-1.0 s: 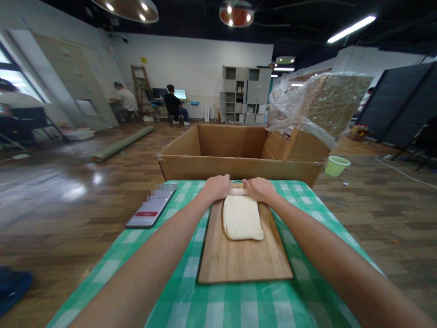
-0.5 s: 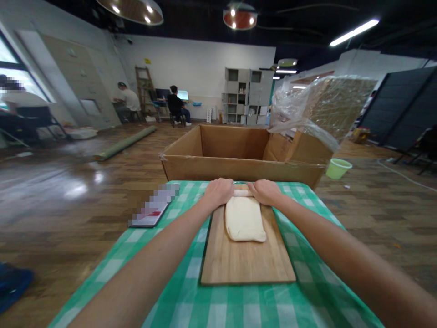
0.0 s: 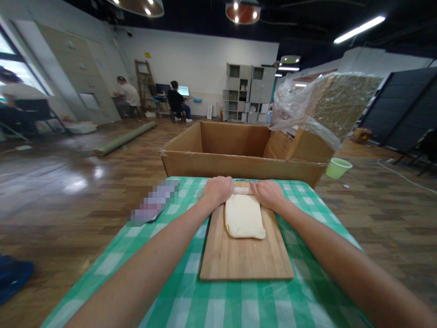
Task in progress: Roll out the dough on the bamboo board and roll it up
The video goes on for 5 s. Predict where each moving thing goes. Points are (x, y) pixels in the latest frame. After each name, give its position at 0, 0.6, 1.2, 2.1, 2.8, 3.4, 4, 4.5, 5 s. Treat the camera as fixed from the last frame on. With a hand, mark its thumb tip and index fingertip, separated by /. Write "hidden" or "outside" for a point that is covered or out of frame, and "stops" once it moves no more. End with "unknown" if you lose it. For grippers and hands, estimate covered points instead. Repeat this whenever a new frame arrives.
light wooden rolling pin: (241, 190) (242, 190) (242, 189) (244, 188) (244, 195) (243, 195) (243, 202) (242, 193) (244, 201)
left hand: (231, 183)/(228, 186) (232, 182)/(227, 185) (233, 181)/(227, 183) (239, 182)/(229, 188) (238, 191)/(235, 189) (237, 190)/(232, 188) (238, 200)/(232, 190) (238, 185)/(233, 187) (237, 208)/(231, 190)
right hand: (250, 184)/(255, 193) (251, 183)/(258, 192) (252, 182)/(258, 190) (247, 190)/(256, 187) (249, 190)/(253, 193) (249, 192)/(250, 184) (249, 206)/(252, 192) (250, 186)/(253, 192) (254, 212)/(252, 194)

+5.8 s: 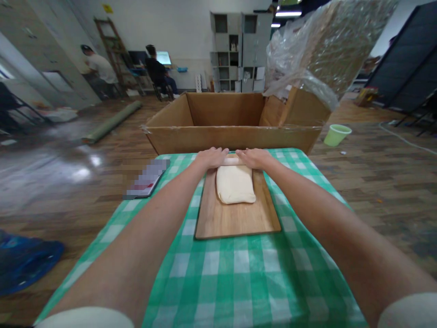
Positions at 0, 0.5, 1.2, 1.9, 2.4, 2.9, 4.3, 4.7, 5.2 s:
light wooden rolling pin: (231, 161) (232, 162) (230, 174) (233, 176) (236, 175) (234, 177) (236, 184) stops
left hand: (227, 155)/(226, 155) (228, 155)/(223, 158) (225, 187)/(222, 171) (221, 190)/(222, 182) (229, 169)/(226, 170) (226, 169)/(221, 164) (231, 183)/(223, 168) (232, 176)/(227, 168) (230, 174)/(225, 164)
right hand: (237, 153)/(241, 156) (237, 154)/(239, 155) (242, 188)/(239, 171) (241, 158)/(244, 165) (246, 170)/(245, 172) (245, 169)/(245, 167) (240, 183)/(241, 168) (239, 175)/(239, 166) (235, 176)/(235, 165)

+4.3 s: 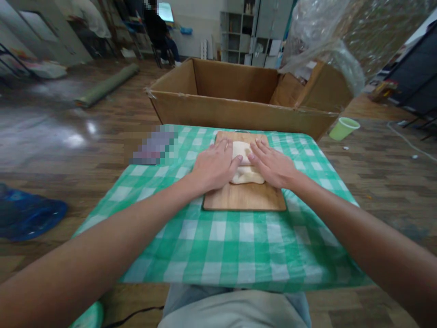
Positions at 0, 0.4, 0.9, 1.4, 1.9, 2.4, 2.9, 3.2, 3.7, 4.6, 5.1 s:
light wooden rolling pin: (244, 161) (246, 159) (243, 159) (245, 166) (247, 169) (247, 171) (245, 181) (245, 180) (245, 171) (243, 188) (240, 190)
left hand: (240, 159)/(232, 143) (241, 152)/(235, 145) (239, 150)/(234, 141) (238, 173)/(235, 150) (233, 174)/(233, 169) (243, 163)/(240, 149) (243, 180)/(239, 156) (244, 192)/(239, 164) (239, 158)/(230, 146) (236, 195)/(234, 167) (231, 161)/(231, 147)
right hand: (250, 159)/(249, 146) (249, 152)/(247, 145) (245, 152)/(244, 142) (258, 167)/(250, 154) (263, 175)/(261, 170) (253, 166)/(247, 153) (254, 179)/(249, 159) (253, 187)/(250, 165) (254, 164)/(249, 156) (256, 199)/(251, 174) (262, 197)/(253, 183)

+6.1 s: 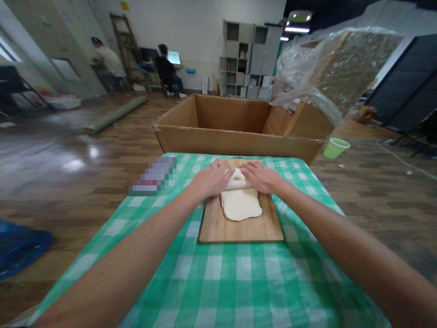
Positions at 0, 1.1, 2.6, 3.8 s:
light wooden rolling pin: (237, 184) (239, 193) (239, 172) (236, 166)
left hand: (232, 171)/(227, 167) (236, 183)/(228, 170) (240, 163)/(234, 162) (231, 140)/(226, 149)
right hand: (242, 176)/(239, 173) (243, 194)/(249, 175) (240, 163)/(240, 164) (239, 152)/(244, 158)

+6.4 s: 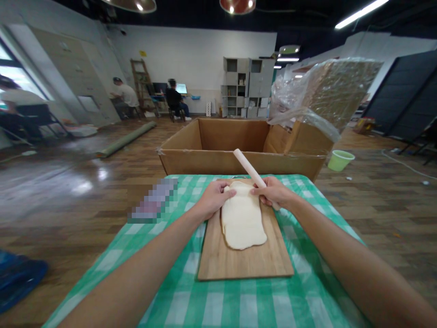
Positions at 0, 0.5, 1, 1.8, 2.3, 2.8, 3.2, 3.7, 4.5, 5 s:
light wooden rolling pin: (257, 179) (259, 172) (259, 172) (264, 166) (255, 175) (252, 177) (253, 172) (258, 176) stops
left hand: (240, 194)/(238, 192) (238, 196)/(239, 195) (241, 188)/(244, 189) (241, 185)/(243, 193) (248, 195)/(248, 202) (245, 195)/(247, 201) (247, 196)/(245, 205) (244, 201)/(247, 200) (248, 198)/(241, 209) (251, 195)/(244, 208)
right hand: (250, 194)/(257, 193) (249, 187)/(255, 184) (249, 187)/(258, 187) (257, 171)/(263, 180) (249, 195)/(249, 195) (246, 195)/(245, 192) (247, 194)/(247, 192) (254, 198)/(249, 194) (250, 196)/(255, 196) (250, 192)/(256, 196)

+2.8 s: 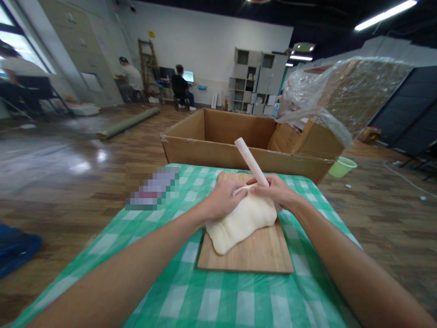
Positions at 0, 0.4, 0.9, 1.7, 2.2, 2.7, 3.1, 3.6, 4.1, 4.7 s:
light wooden rolling pin: (258, 174) (260, 169) (264, 174) (264, 176) (263, 177) (270, 177) (272, 196) (267, 199) hidden hidden
left hand: (250, 192)/(250, 198) (252, 193)/(247, 202) (248, 198)/(251, 197) (252, 196)/(243, 205) (256, 193)/(246, 205) (254, 195)/(248, 202) (251, 197)/(249, 202) (251, 199)/(250, 199) (246, 191)/(246, 198) (245, 203)/(235, 208)
right hand: (250, 192)/(248, 189) (251, 191)/(251, 189) (258, 196)/(252, 191) (255, 194)/(258, 194) (255, 189)/(260, 194) (262, 177)/(260, 183) (263, 194)/(270, 201) (263, 185)/(261, 192) (244, 189)/(246, 195) (242, 196)/(244, 201)

